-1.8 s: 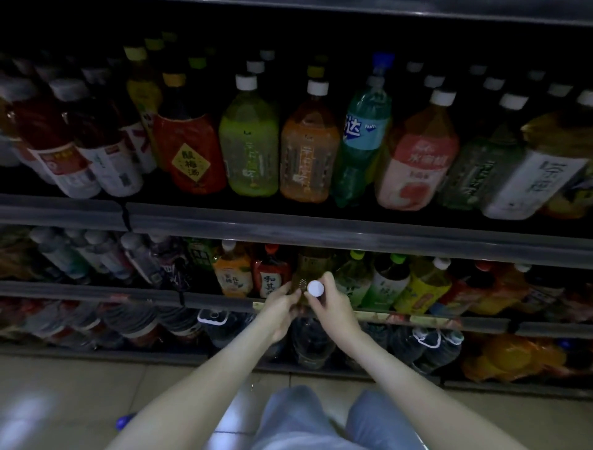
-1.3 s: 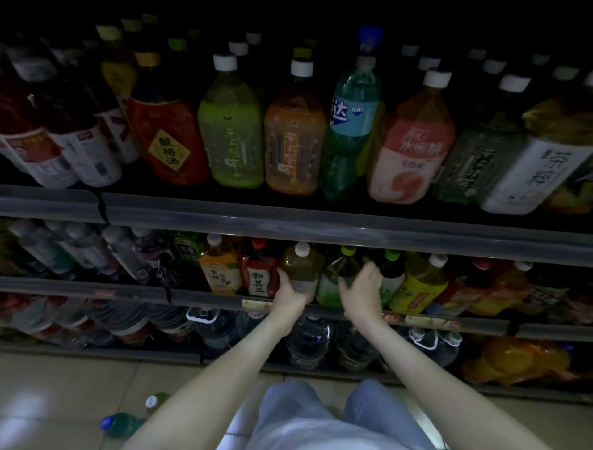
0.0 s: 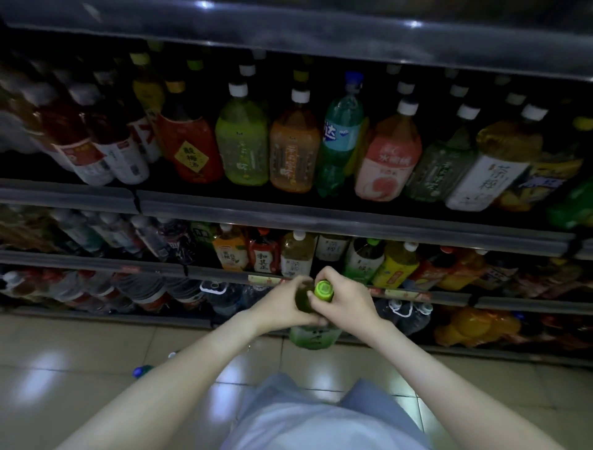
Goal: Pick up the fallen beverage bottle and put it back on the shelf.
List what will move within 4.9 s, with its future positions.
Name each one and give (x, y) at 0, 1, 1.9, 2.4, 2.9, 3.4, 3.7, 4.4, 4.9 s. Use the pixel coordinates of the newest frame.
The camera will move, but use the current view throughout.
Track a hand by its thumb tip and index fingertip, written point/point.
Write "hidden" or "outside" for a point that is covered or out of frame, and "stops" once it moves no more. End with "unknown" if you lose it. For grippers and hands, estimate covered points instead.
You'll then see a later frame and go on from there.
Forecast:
large green tea bottle with lime-green cap: (317, 317) (165, 208) (224, 183) (239, 173) (192, 149) (168, 147) (174, 143) (185, 141) (195, 140)
dark plum drink bottle with red label and gold cap: (189, 139) (189, 139) (191, 150) (178, 161) (82, 178) outside (7, 209) (26, 225) (50, 213)
left hand: (326, 325)/(317, 279) (187, 216)/(191, 161) (187, 165)/(161, 150) (164, 153)/(149, 148) (32, 82)/outside outside outside outside (35, 131)/outside
right hand: (307, 295)/(317, 286) (184, 159)/(199, 171) (254, 137)/(264, 156) (273, 120)/(279, 138) (219, 95)/(224, 106) (152, 100)/(181, 102) (160, 151)/(158, 101) (194, 146)/(174, 99) (90, 177)/(124, 122)

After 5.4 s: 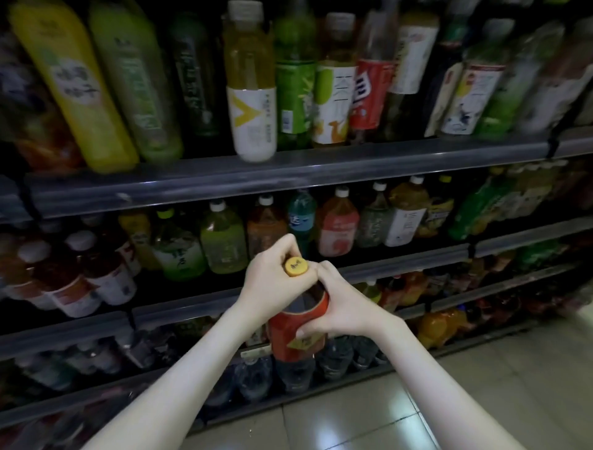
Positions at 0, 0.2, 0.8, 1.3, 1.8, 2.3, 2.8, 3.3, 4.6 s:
dark plum drink bottle with red label and gold cap: (297, 317) (369, 324) (451, 261) (471, 235) (474, 235) (479, 239) (459, 232) (442, 238) (391, 301)
large yellow tea bottle with white label and white cap: (406, 213) (406, 213) (406, 213) (409, 211) (416, 221) (425, 220) (407, 210) stops
left hand: (314, 268)/(291, 268) (391, 271)/(370, 270) (402, 240)/(401, 216) (411, 222)/(417, 188) (426, 242)/(414, 213) (436, 229)/(415, 198) (384, 235)/(386, 201) (370, 239)/(378, 200) (399, 320)/(365, 285)
right hand: (292, 332)/(290, 263) (359, 331)/(358, 272) (441, 263)/(457, 226) (464, 241)/(475, 204) (467, 239)/(476, 205) (472, 243)/(480, 210) (451, 240)/(457, 202) (434, 245)/(439, 206) (386, 275)/(378, 265)

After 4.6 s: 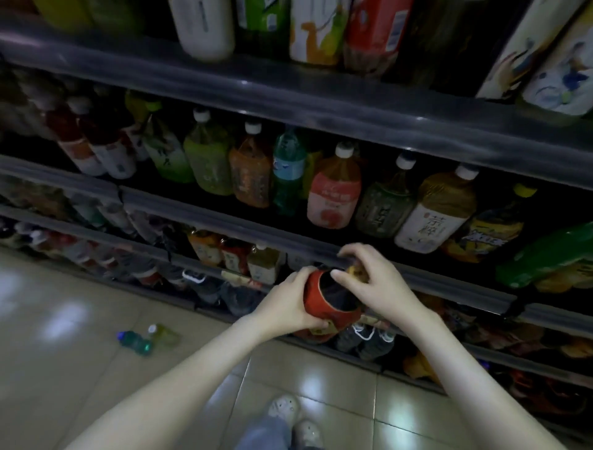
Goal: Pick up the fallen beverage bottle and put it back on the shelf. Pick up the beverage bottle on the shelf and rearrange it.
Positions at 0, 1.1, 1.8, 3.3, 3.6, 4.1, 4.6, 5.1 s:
dark plum drink bottle with red label and gold cap: (331, 302) (281, 359) (289, 361) stops
large yellow tea bottle with white label and white cap: (437, 212) hidden hidden (435, 241) (425, 262) (332, 305) (289, 293) (290, 320)
left hand: (330, 326)/(321, 270) (262, 353)/(260, 338) (264, 338)/(263, 320) (423, 258)/(418, 204) (415, 274)/(412, 216) (316, 318)/(312, 272) (279, 304)/(278, 286) (293, 328)/(294, 298)
right hand: (331, 270)/(335, 255) (280, 360)/(285, 350) (273, 331)/(273, 318) (429, 238)/(450, 219) (433, 254)/(440, 253) (334, 300)/(348, 306) (288, 309)/(297, 309) (293, 291)/(303, 293)

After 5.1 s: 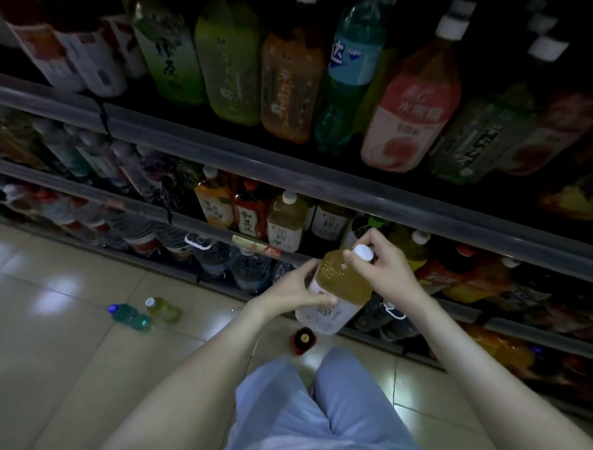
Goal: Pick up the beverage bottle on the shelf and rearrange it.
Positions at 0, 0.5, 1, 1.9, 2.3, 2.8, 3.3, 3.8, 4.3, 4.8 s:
large yellow tea bottle with white label and white cap: (335, 290) (318, 315) (308, 317) (319, 255) (318, 247) (326, 231) stops
dark tea bottle with green-and-white label and green cap: (363, 232) (363, 232) (363, 232) (363, 232) (363, 232) (360, 242) (357, 269) (357, 265) (360, 261) (364, 245)
left hand: (339, 301)/(333, 264) (329, 325)/(320, 288) (320, 310)/(311, 300) (317, 268)/(314, 235) (309, 260)/(307, 240) (324, 265)/(329, 226) (345, 277)/(349, 235) (358, 281)/(350, 246) (356, 274)/(352, 243) (362, 262)/(356, 230)
right hand: (342, 251)/(355, 255) (346, 258)/(360, 266) (330, 265)/(332, 264) (323, 269)/(332, 249) (318, 258)/(326, 238) (363, 247)/(387, 232) (349, 280)/(358, 262) (360, 276)/(367, 266) (364, 272)/(368, 259) (368, 275)/(384, 237)

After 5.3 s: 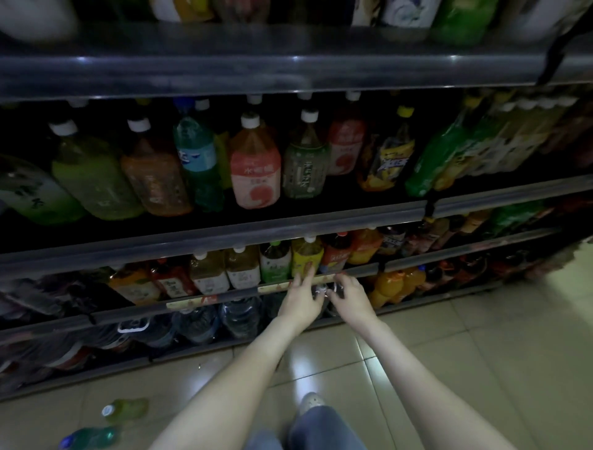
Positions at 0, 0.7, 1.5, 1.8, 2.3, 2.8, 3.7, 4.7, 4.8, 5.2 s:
iced tea bottle with black-and-yellow label and yellow cap: (389, 155) (389, 155) (390, 153) (390, 154) (395, 182) (405, 186) (356, 326) (358, 333) (363, 335) (363, 335)
left hand: (323, 289)/(312, 261) (380, 247)/(362, 223) (404, 165)/(408, 123) (396, 187)/(401, 151) (396, 206)/(387, 161) (407, 200)/(392, 153) (360, 331)/(346, 311) (362, 325)/(356, 313) (369, 318)/(362, 305) (420, 249)/(414, 241)
right hand: (328, 292)/(332, 280) (403, 260)/(400, 235) (426, 162)/(426, 129) (407, 147)/(414, 107) (408, 179)/(414, 168) (427, 172)/(442, 165) (362, 325)/(364, 316) (363, 327)/(358, 319) (372, 318)/(365, 310) (417, 244)/(409, 238)

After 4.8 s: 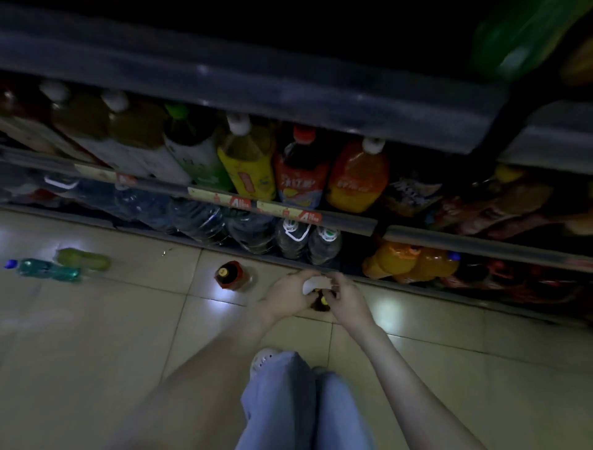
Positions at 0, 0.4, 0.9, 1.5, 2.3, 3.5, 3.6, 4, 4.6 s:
left hand: (315, 292)/(319, 271) (393, 212)/(401, 191) outside outside outside unknown
right hand: (325, 293)/(325, 278) (399, 197)/(393, 178) outside outside outside unknown

